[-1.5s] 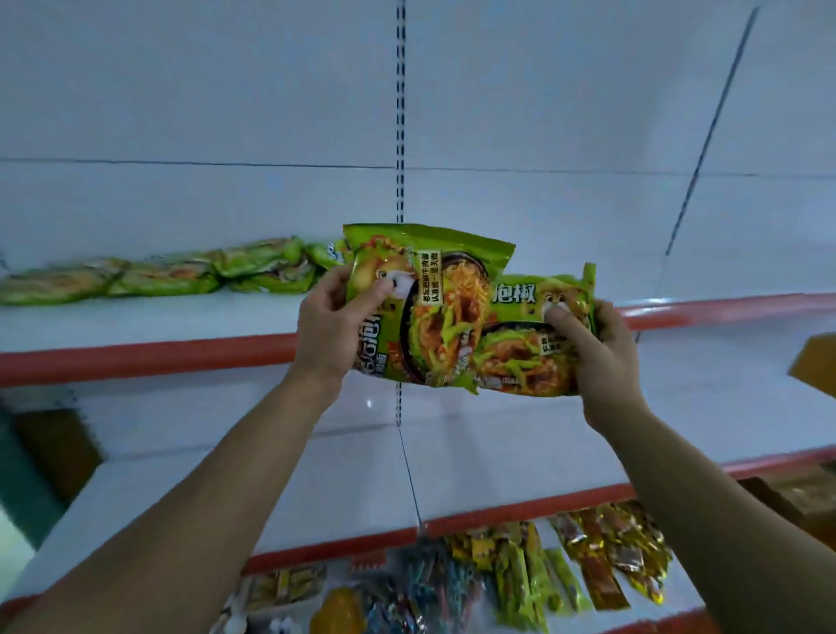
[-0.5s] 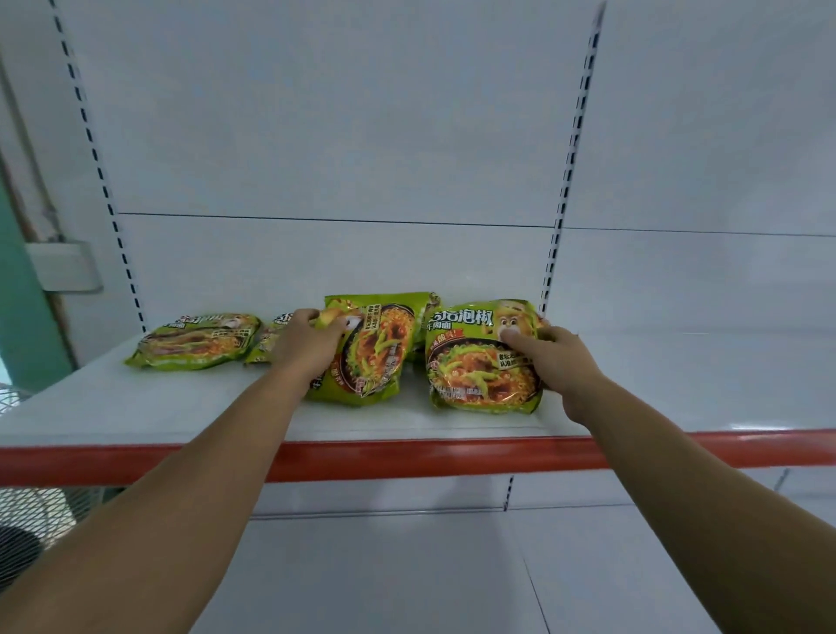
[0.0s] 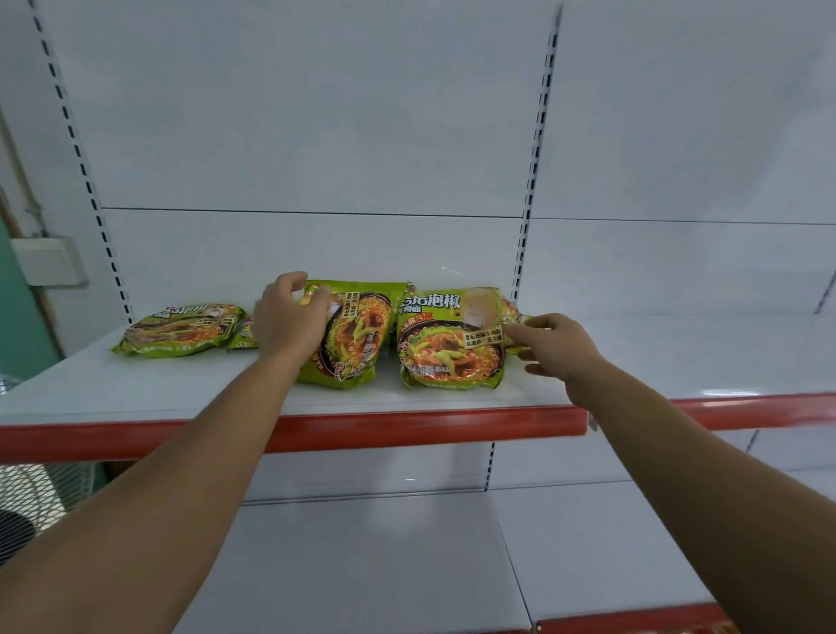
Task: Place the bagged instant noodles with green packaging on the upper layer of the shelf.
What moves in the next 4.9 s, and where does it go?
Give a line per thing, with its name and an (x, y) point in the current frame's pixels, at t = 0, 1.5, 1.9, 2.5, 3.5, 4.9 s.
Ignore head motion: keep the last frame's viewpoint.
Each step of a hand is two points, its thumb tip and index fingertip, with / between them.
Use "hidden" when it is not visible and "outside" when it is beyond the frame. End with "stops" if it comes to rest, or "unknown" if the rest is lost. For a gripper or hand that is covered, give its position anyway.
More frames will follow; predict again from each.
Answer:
green instant noodle bag: hidden outside outside outside outside (328, 322)
green instant noodle bag: hidden outside outside outside outside (495, 305)
left hand: (323, 282)/(305, 270) outside outside outside outside (274, 272)/(276, 275)
right hand: (504, 325)/(522, 326) outside outside outside outside (532, 290)/(533, 306)

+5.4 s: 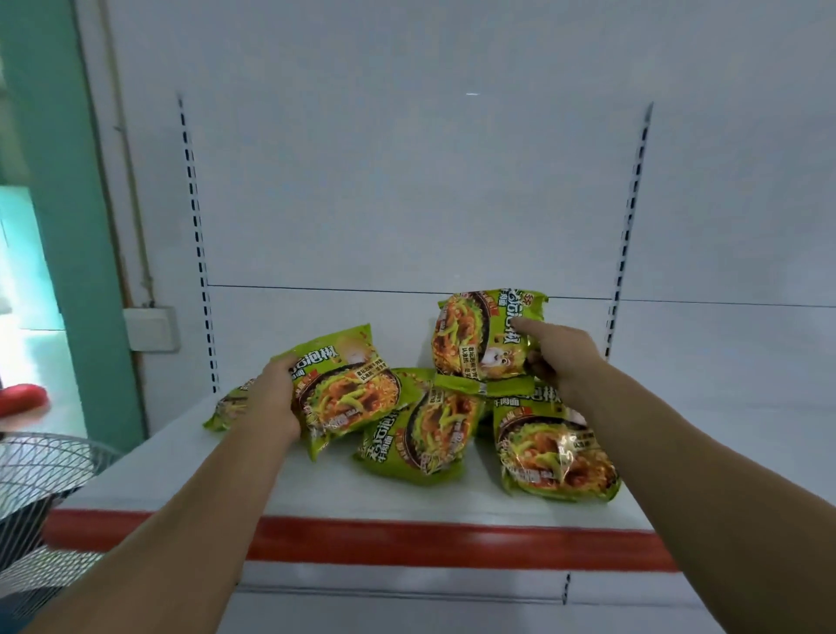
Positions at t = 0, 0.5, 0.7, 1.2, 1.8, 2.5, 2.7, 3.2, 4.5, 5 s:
green instant noodle bag: (342, 388) (345, 408) (362, 405) (328, 399) stops
green instant noodle bag: (487, 340) (468, 367) stops
green instant noodle bag: outside outside outside outside outside outside outside outside outside (711, 426)
green instant noodle bag: outside outside outside outside outside outside outside outside outside (814, 400)
left hand: (310, 353)/(322, 363) (334, 371)/(319, 365) (363, 355)/(357, 356) (832, 542)/(796, 543) outside outside outside outside outside (751, 404)/(719, 410)
right hand: (509, 319)/(523, 338) (501, 355)/(518, 349) (521, 353)/(525, 347) (742, 437)/(734, 425) outside outside outside outside outside outside

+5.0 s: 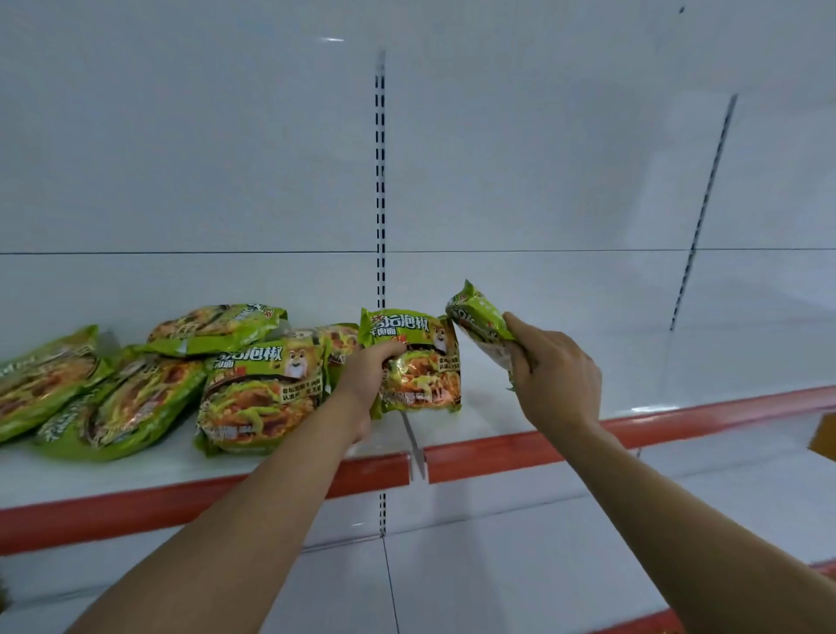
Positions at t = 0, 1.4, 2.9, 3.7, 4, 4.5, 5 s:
green instant noodle bag: (413, 359) (421, 379) stops
green instant noodle bag: (483, 327) (473, 358) stops
green instant noodle bag: outside outside outside outside outside outside (556, 571)
green instant noodle bag: hidden hidden outside outside outside outside (683, 603)
left hand: (417, 335)/(420, 345) (479, 368)/(480, 367) outside outside outside outside (544, 590)/(530, 541)
right hand: (515, 343)/(506, 313) (518, 366)/(514, 344) outside outside outside outside (734, 607)/(735, 620)

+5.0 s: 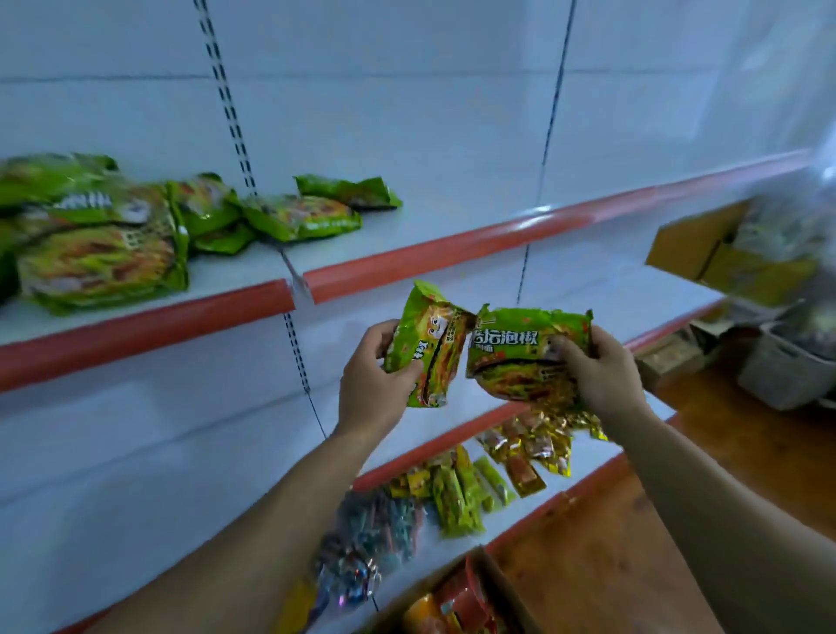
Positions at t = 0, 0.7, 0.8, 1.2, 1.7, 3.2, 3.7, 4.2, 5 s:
green instant noodle bag: (428, 344) (337, 139) (328, 141) (342, 168) (339, 155) stops
green instant noodle bag: (529, 354) (473, 159) (457, 160) (429, 194) (431, 194) hidden hidden hidden hidden
green instant noodle bag: outside outside outside outside outside outside outside outside (450, 504)
left hand: (420, 360)/(406, 326) (324, 136)/(287, 124) (316, 141)/(287, 132) (317, 150)/(275, 139) (323, 153)/(303, 150) (415, 633)/outside outside outside (426, 514)/(414, 501)
right hand: (554, 336)/(553, 343) (494, 127)/(499, 134) (478, 129)/(485, 138) (455, 176)/(462, 175) (465, 184)/(462, 185) (455, 541)/(455, 538) outside outside (475, 519)/(482, 518)

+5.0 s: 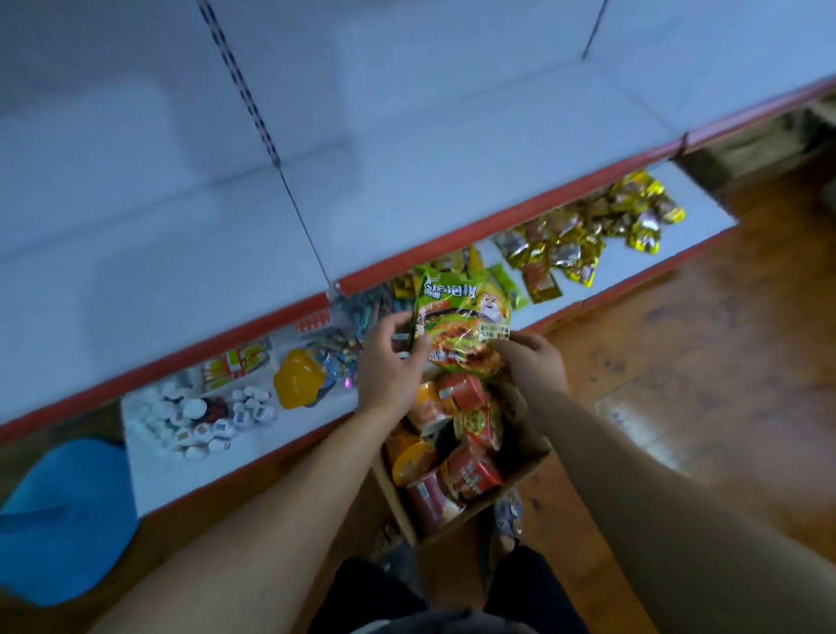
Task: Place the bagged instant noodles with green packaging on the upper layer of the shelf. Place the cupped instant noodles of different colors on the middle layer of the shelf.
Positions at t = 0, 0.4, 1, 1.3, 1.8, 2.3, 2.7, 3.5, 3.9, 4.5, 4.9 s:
green instant noodle bag: (461, 319) outside hidden outside outside hidden hidden hidden hidden hidden hidden
red instant noodle cup: (469, 471) (469, 471) (469, 471) (469, 471) (469, 471) (469, 471) (469, 471) (473, 466) (471, 462) (442, 427) (393, 386)
left hand: (429, 329)/(414, 312) (582, 11)/outside unknown
right hand: (491, 337)/(499, 335) (714, 55)/(732, 24) outside outside outside outside (516, 210)/(513, 194) (482, 447)/(486, 449) (481, 456)/(478, 452) (465, 414)/(473, 406) (420, 374)/(430, 361)

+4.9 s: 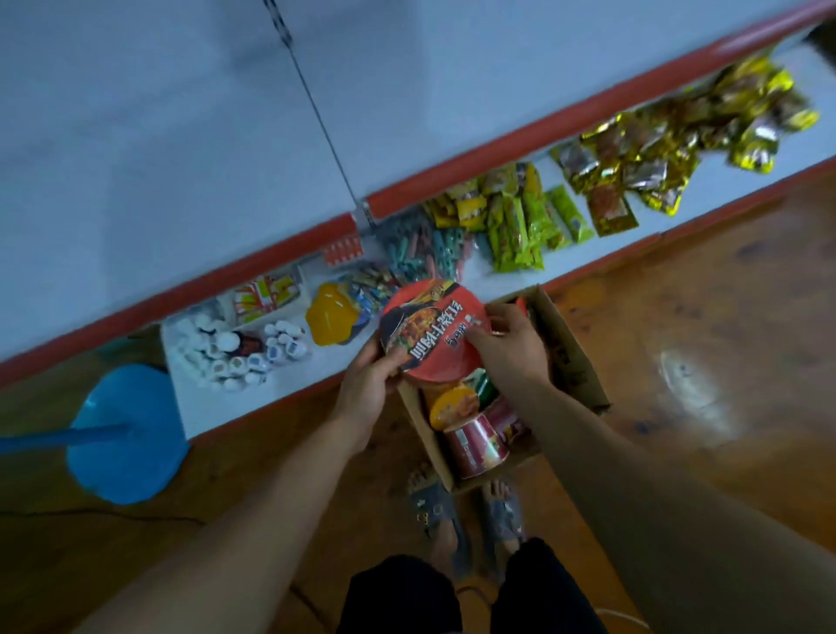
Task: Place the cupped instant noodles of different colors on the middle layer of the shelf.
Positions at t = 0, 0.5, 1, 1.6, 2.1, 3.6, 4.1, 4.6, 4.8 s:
red instant noodle cup: (434, 332) (50, 335) outside outside outside hidden hidden hidden hidden
maroon instant noodle cup: (475, 446) (475, 446) hidden hidden hidden (476, 438) (473, 441) (489, 399) (482, 375)
left hand: (403, 346)/(406, 328) (45, 363)/(45, 332) outside outside outside (477, 428)/(469, 414) (481, 418)/(478, 423) (461, 382)/(463, 391) (444, 368)/(451, 375)
right hand: (468, 320)/(481, 303) (177, 261)/(200, 235) outside outside outside (494, 427)/(496, 424) (485, 430)/(490, 430) (534, 396)/(535, 399) (520, 378)/(516, 384)

